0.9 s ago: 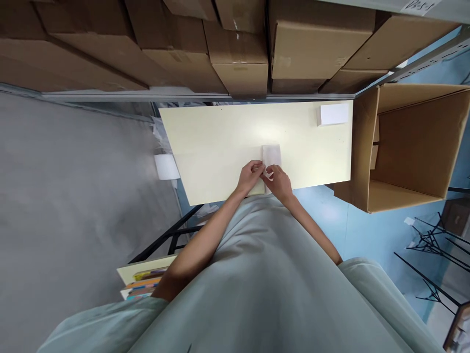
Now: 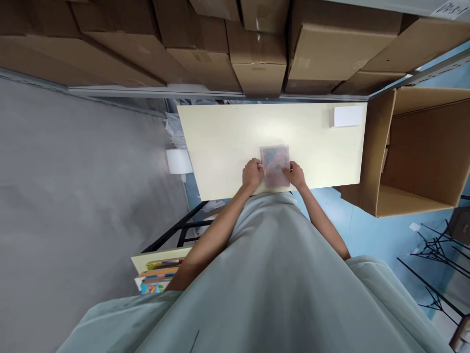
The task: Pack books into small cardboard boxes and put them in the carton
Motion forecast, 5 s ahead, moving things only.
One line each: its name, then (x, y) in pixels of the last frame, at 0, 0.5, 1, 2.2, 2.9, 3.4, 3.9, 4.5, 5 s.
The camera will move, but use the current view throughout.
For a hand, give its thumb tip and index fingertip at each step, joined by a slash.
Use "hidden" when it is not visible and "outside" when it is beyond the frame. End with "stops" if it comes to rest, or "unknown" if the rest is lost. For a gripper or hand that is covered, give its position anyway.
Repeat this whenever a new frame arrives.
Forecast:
pink book in translucent wrap: (275, 167) (295, 165) (303, 160) (275, 162) (303, 158) (307, 160) stops
black and yellow utility knife: hidden hidden hidden hidden outside outside outside outside (301, 149)
left hand: (260, 169)/(262, 165) (279, 169)/(280, 164) (292, 176)/(295, 166) (265, 168)/(263, 161) (299, 165)/(297, 159) (296, 163)/(293, 159) outside (332, 97)/(338, 87) (279, 149)/(280, 149)
right hand: (284, 169)/(285, 169) (303, 166)/(304, 167) (314, 163)/(312, 161) (285, 169)/(288, 166) (310, 160)/(308, 162) (321, 157)/(317, 157) outside (402, 20)/outside (305, 156)/(303, 146)

